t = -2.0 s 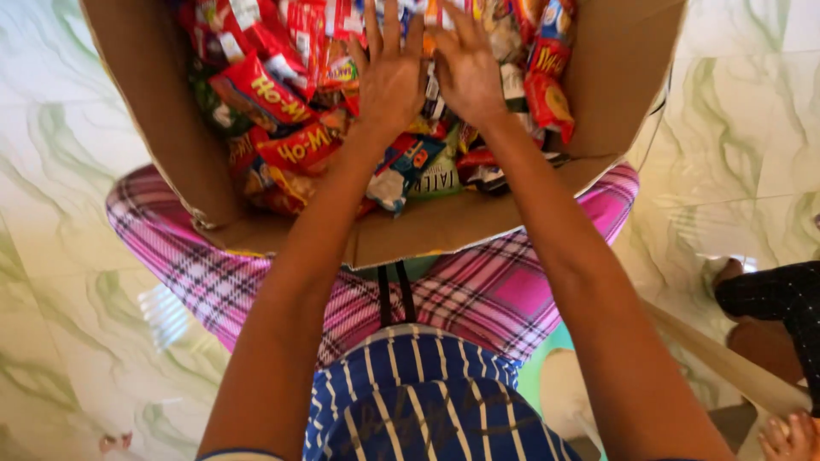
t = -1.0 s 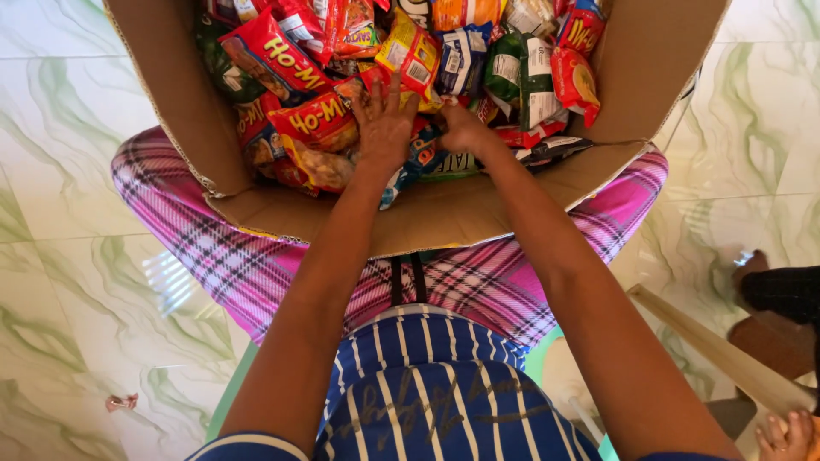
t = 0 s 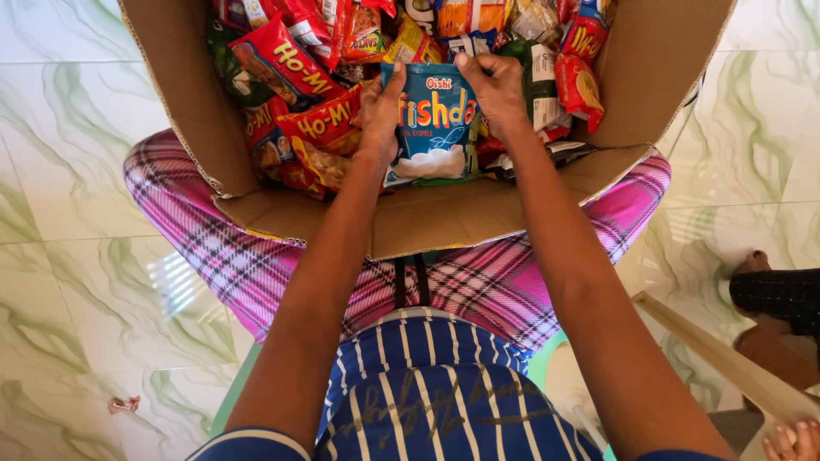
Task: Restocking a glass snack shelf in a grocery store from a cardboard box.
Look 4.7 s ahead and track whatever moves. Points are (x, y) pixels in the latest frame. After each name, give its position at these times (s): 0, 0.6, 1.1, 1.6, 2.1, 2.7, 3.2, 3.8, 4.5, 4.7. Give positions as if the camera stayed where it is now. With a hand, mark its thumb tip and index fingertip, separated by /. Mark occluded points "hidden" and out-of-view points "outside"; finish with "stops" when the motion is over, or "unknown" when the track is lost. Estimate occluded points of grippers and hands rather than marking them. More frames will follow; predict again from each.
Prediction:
blue Oishi Fishda snack bag: (433, 123) (413, 98) (421, 113) (428, 71) (410, 53) (434, 77) (432, 44) (443, 29) outside hidden
left hand: (401, 63)/(409, 76) (354, 58)/(364, 62) (392, 55)/(388, 60) (368, 54)/(355, 40) (373, 56)/(410, 60) (426, 96)/(421, 76) (441, 100)/(414, 38) (404, 47)/(404, 44) outside unknown
right hand: (456, 56)/(456, 79) (428, 110)/(439, 77) (425, 134)/(429, 100) (448, 81)/(448, 70) (468, 55)/(441, 62) (463, 52)/(469, 33) (428, 83)/(457, 17) (452, 56)/(472, 21) outside unknown

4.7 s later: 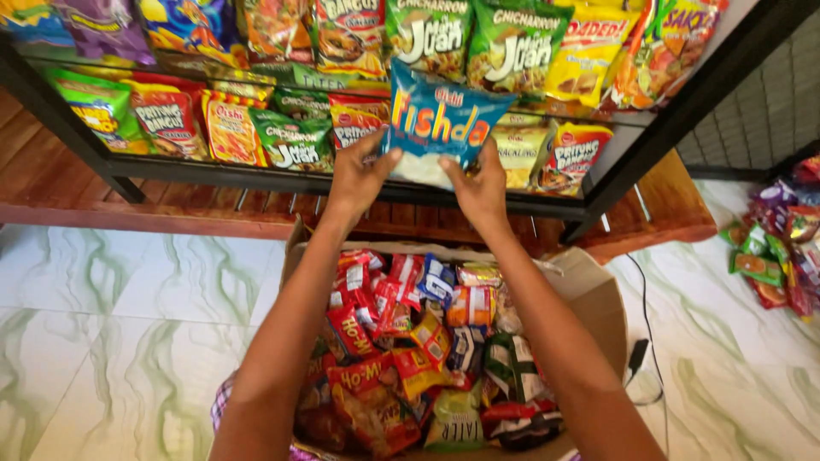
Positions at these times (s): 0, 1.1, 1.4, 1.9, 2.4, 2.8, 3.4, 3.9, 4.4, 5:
blue Oishi Fishda snack bag: (438, 131) (416, 30) (413, 29) (378, 30) (344, 28) (336, 32) (341, 39) (341, 39) hidden hidden
left hand: (400, 154)/(393, 128) (384, 53)/(368, 38) (395, 65)/(351, 26) (358, 62)/(322, 15) (330, 62)/(290, 10) (321, 65)/(279, 18) (348, 108)/(325, 63) (354, 116)/(330, 72) (403, 178)/(401, 144) (418, 346)/(421, 326)
right hand: (443, 159)/(464, 129) (437, 89)/(441, 35) (444, 89)/(436, 39) (413, 87)/(405, 40) (395, 89)/(368, 34) (387, 88)/(365, 40) (380, 127)/(370, 87) (379, 132)/(372, 89) (411, 183)/(409, 147) (446, 335)/(442, 311)

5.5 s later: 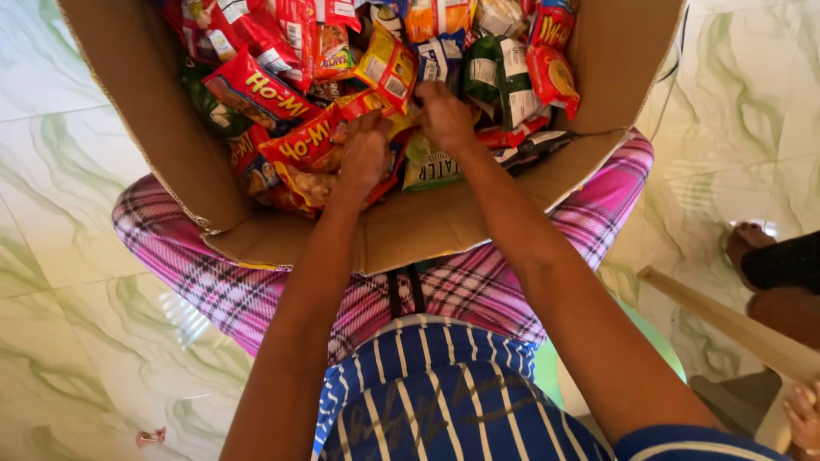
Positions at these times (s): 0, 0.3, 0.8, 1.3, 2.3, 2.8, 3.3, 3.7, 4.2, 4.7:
green Oishi Tater Thins bag: (432, 164) (432, 164) (422, 163) (395, 131) (356, 98) (362, 76) (373, 73) (398, 118) (332, 7) hidden
left hand: (384, 150)/(390, 121) (384, 151)/(386, 133) (397, 141)/(398, 126) (398, 102)/(384, 96) (297, 75)/(323, 74) (323, 77)/(338, 81) (326, 78)/(326, 84) (382, 88)/(375, 87) outside outside
right hand: (423, 113)/(420, 96) (434, 143)/(444, 107) (432, 152)/(443, 125) (430, 64)/(427, 74) (425, 46)/(426, 64) (432, 38)/(430, 51) (436, 35)/(436, 45) (428, 51)/(423, 54) outside outside

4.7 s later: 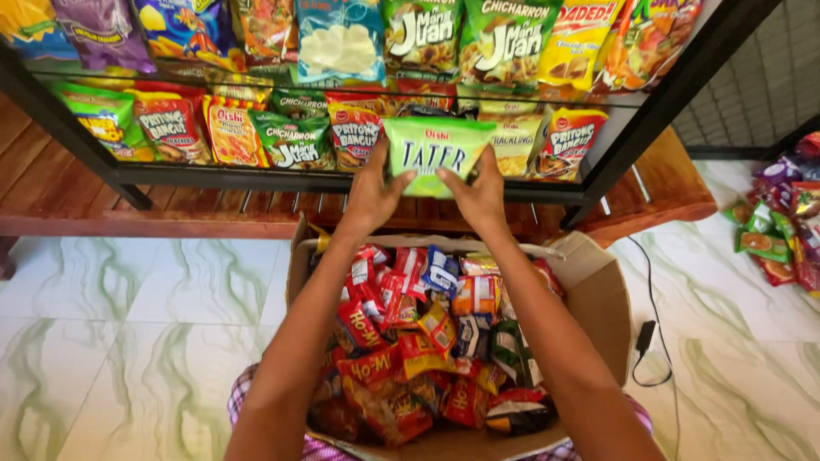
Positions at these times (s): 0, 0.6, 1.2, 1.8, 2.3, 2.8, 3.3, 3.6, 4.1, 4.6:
green Oishi Tater Thins bag: (433, 156) (432, 38) (430, 17) (430, 24) (410, 19) stops
red and yellow Ho-Mi noodle packet: (437, 327) (437, 327) (437, 327) (437, 327) (437, 327) (437, 327) (437, 327) (415, 312) (422, 321) (418, 322)
left hand: (415, 172)/(395, 138) (411, 63)/(382, 9) (415, 69)/(394, 13) (415, 77)/(391, 24) (424, 103)/(402, 52) (430, 194)/(425, 168) (412, 312)/(406, 283) (405, 367)/(403, 338) (395, 324)/(395, 319) (395, 317)/(396, 320)
right hand: (441, 170)/(463, 141) (436, 66)/(500, 14) (432, 72)/(436, 20) (434, 85)/(456, 34) (434, 103)/(440, 59) (439, 194)/(441, 170) (414, 312)/(409, 275) (410, 343)/(413, 312) (449, 318)/(444, 312) (450, 312)/(452, 316)

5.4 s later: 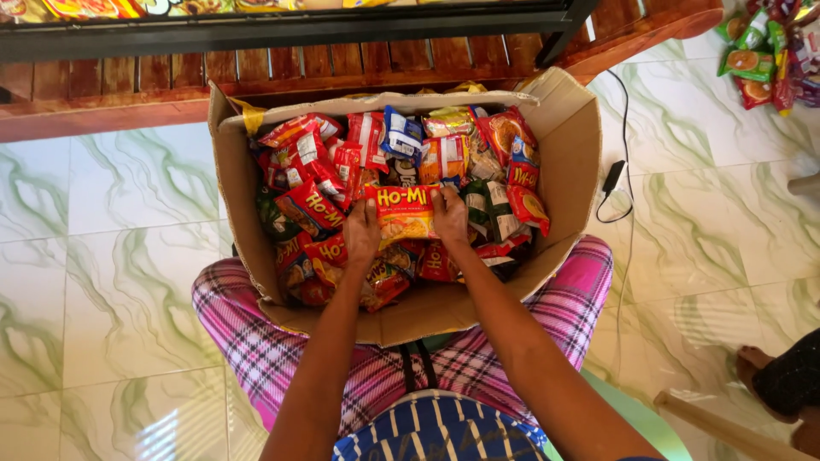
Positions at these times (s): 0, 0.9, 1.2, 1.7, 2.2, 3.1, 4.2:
red and yellow Ho-Mi noodle packet: (404, 214) (486, 42) outside outside outside outside hidden
left hand: (372, 199)/(370, 206) (422, 66)/(431, 24) outside outside outside outside outside
right hand: (433, 190)/(437, 198) (513, 76)/(505, 62) outside outside outside outside outside

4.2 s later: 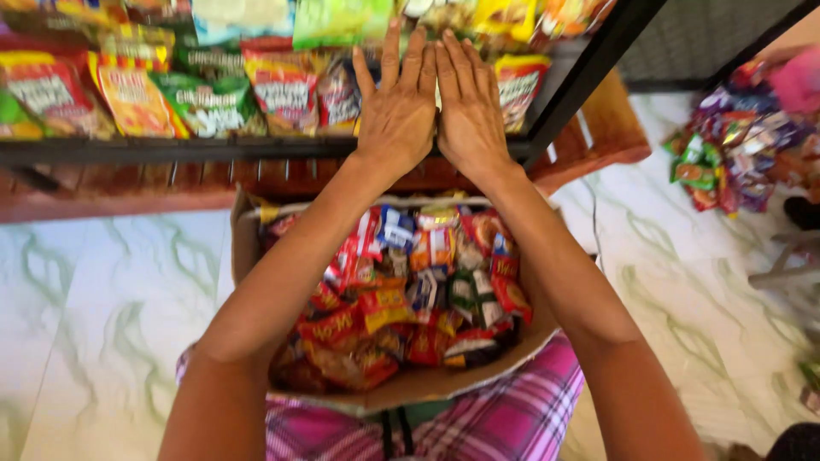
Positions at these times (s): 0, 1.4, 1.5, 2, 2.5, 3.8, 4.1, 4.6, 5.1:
red and yellow Ho-Mi noodle packet: (386, 307) (357, 317) (363, 319) (378, 318) (374, 314) (370, 309) (384, 302) (373, 330) (364, 308)
left hand: (423, 101)/(427, 42) (366, 314)/(364, 311) (359, 321)/(359, 308) (347, 307)/(351, 312) (355, 302)/(361, 313) (338, 296)/(339, 299) (358, 313)/(363, 306) (350, 308)/(352, 304) (330, 297)/(329, 295)
right hand: (449, 107)/(443, 43) (373, 325)/(368, 319) (369, 335)/(365, 319) (404, 292)/(406, 300) (403, 296)/(412, 298) (400, 283)/(397, 294) (402, 286)/(405, 285) (388, 291)/(389, 297) (389, 294)/(389, 299)

